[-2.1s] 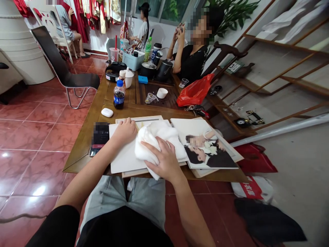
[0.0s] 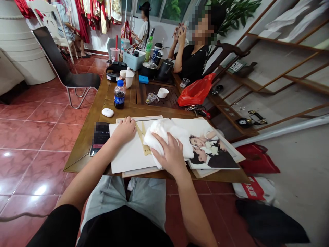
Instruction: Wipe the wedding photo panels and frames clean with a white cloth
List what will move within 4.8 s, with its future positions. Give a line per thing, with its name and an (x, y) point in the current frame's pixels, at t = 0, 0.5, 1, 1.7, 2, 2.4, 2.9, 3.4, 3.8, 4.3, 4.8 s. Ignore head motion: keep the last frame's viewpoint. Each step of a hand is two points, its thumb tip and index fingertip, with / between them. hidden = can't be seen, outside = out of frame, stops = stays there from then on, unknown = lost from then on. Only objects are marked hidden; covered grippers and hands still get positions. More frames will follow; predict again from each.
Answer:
white cloth: (167, 137) (169, 135) (170, 135) (155, 151) (138, 154) (163, 153) (162, 151) (145, 151) (169, 151) (156, 137) (156, 132)
right hand: (153, 148)/(153, 134) (155, 144)/(156, 131) (157, 140)/(159, 128) (143, 166)/(140, 149) (122, 180)/(118, 158) (150, 171)/(148, 154) (146, 167)/(145, 150) (128, 179)/(126, 158) (154, 164)/(154, 148) (141, 148)/(141, 134) (142, 142)/(142, 129)

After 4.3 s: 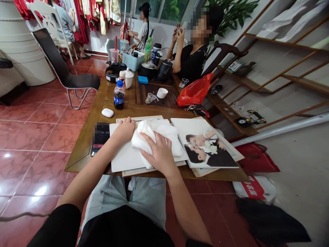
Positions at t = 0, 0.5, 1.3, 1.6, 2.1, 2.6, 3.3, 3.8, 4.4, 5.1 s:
white cloth: (155, 137) (156, 132) (163, 129) (166, 138) (168, 134) (169, 136) (173, 128) (179, 140) (168, 149) (139, 155)
right hand: (141, 148)/(141, 133) (142, 141)/(142, 128) (148, 135)/(150, 123) (153, 146)/(154, 133) (154, 141)/(155, 129) (157, 143)/(158, 130) (159, 134)/(161, 122) (165, 145)/(167, 133) (154, 161)/(154, 145) (122, 184)/(120, 163)

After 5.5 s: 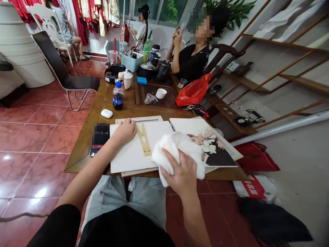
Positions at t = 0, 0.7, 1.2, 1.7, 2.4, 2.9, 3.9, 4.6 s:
white cloth: (176, 152) (148, 148) (168, 143) (159, 140) (165, 129) (166, 126) (168, 131) (176, 144)
right hand: (161, 165)/(161, 150) (130, 165)/(130, 148) (154, 153)/(154, 139) (144, 149)/(143, 136) (151, 134)/(152, 123) (151, 131)/(152, 120) (155, 138)/(156, 126) (162, 153)/(162, 141)

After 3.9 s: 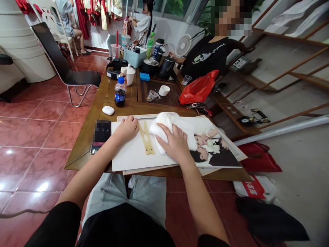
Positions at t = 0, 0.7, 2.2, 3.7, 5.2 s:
white cloth: (171, 130) (179, 143) (150, 148) (153, 143) (163, 144)
right hand: (157, 136)/(159, 124) (164, 152)/(165, 139) (131, 168)/(130, 150) (135, 156)/(135, 141) (148, 156)/(147, 141)

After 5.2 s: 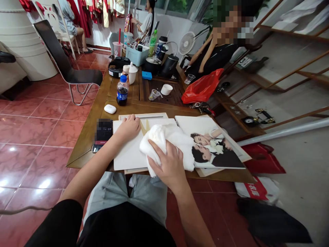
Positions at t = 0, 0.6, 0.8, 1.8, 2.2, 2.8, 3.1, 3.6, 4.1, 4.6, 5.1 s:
white cloth: (166, 144) (167, 129) (169, 124) (172, 125) (176, 130) (180, 150) (160, 152) (150, 151) (183, 150) (149, 146) (179, 144)
right hand: (150, 155)/(149, 140) (153, 135)/(154, 123) (154, 131)/(155, 119) (159, 131)/(160, 119) (162, 136)/(163, 123) (165, 161)/(164, 146) (142, 166)/(141, 149) (133, 172)/(131, 155) (166, 155)/(169, 143) (131, 162)/(130, 146) (164, 149)/(166, 137)

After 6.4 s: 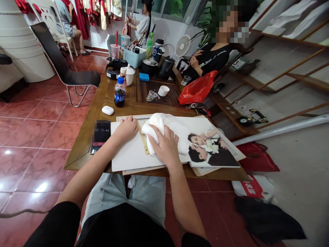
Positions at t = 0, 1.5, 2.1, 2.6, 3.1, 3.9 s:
white cloth: (164, 133) (166, 123) (177, 150) (169, 129) (170, 136) (172, 129)
right hand: (150, 136)/(151, 125) (151, 127)/(153, 117) (160, 157)/(160, 143) (154, 135)/(154, 124) (156, 142)/(156, 130) (158, 133)/(159, 122)

